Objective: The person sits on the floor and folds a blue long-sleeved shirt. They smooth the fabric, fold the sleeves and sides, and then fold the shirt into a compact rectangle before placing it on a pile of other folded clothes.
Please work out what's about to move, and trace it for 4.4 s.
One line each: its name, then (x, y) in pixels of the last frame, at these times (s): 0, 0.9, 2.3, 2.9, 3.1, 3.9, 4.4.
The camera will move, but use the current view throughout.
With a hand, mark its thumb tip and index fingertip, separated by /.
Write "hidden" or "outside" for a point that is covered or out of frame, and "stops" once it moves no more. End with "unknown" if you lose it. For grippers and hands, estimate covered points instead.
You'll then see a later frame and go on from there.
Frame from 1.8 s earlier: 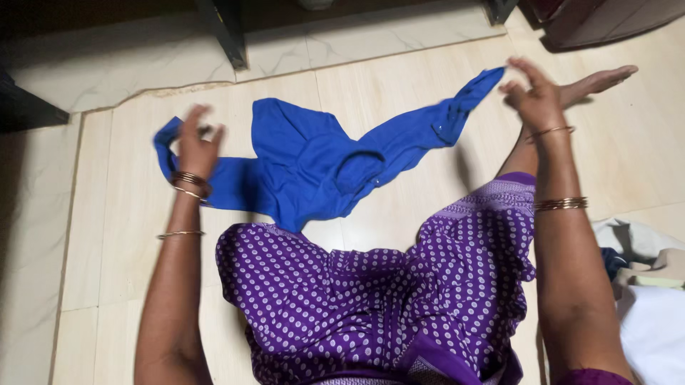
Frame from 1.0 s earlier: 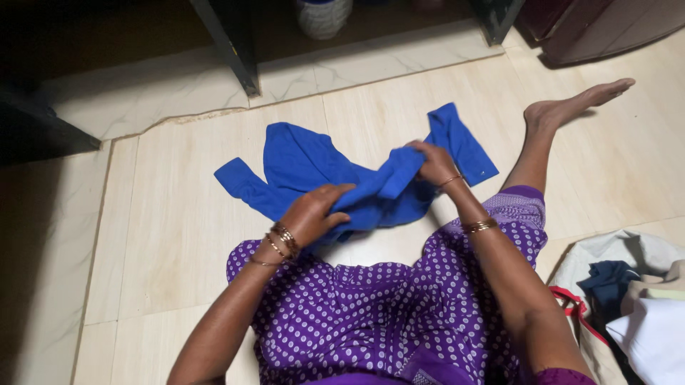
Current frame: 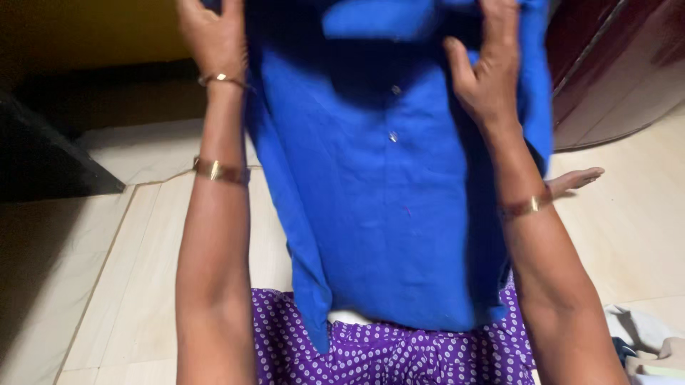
blue long-sleeved shirt: (396, 166) (373, 219) (380, 245) stops
left hand: outside (348, 282)/(347, 267) (366, 289)/(362, 287) (360, 270)/(360, 266) (363, 271)/(362, 271) stops
right hand: (446, 32)/outside (409, 284)/(410, 267) (378, 289)/(384, 288) (369, 265)/(366, 262) (370, 267)/(368, 264) (367, 270)/(371, 267) (369, 269)/(373, 269)

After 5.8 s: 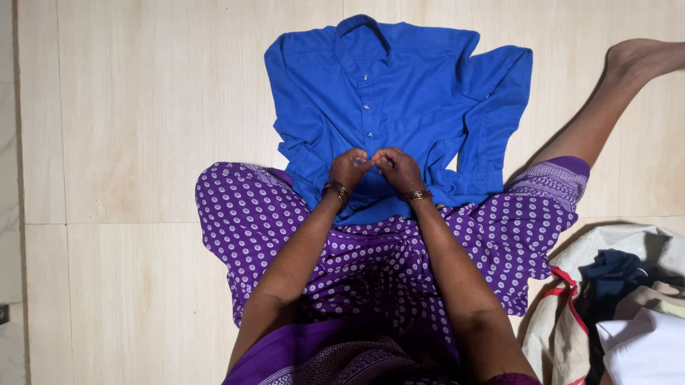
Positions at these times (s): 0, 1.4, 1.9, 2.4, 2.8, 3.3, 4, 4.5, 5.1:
left hand: (375, 162)/(365, 157) (372, 131)/(364, 131) (374, 143)/(370, 140) (370, 145)/(369, 144) (369, 146)/(368, 146) (369, 145)/(369, 145) (374, 145)/(369, 145) (374, 145)/(373, 146) (379, 147)/(379, 147)
right hand: (377, 160)/(375, 159) (375, 163)/(377, 160) (380, 146)/(381, 143) (374, 149)/(380, 147) (374, 150)/(379, 147) (375, 150)/(380, 150) (377, 147)/(381, 148) (375, 152)/(379, 149) (382, 150)/(383, 149)

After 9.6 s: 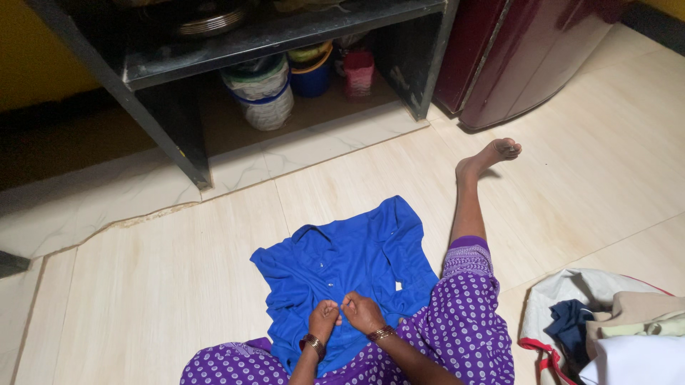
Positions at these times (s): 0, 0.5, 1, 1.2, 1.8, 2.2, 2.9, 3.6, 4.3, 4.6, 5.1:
left hand: (341, 302)/(340, 299) (342, 303)/(339, 300) (343, 304)/(340, 302) (344, 304)/(340, 303) (344, 305)/(339, 305) (342, 302)/(339, 300) (333, 276)/(329, 279) (341, 294)/(340, 294) (343, 297)/(343, 297) stops

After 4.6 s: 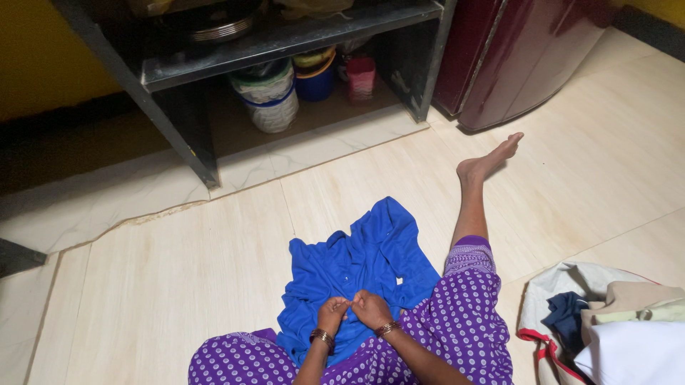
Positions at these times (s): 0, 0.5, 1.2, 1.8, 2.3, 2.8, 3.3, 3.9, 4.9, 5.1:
right hand: (351, 303)/(357, 301) (352, 303)/(357, 304) (357, 302)/(352, 302) (355, 301)/(352, 302) (355, 299)/(353, 302) (353, 301)/(351, 304) (348, 303)/(344, 304) stops

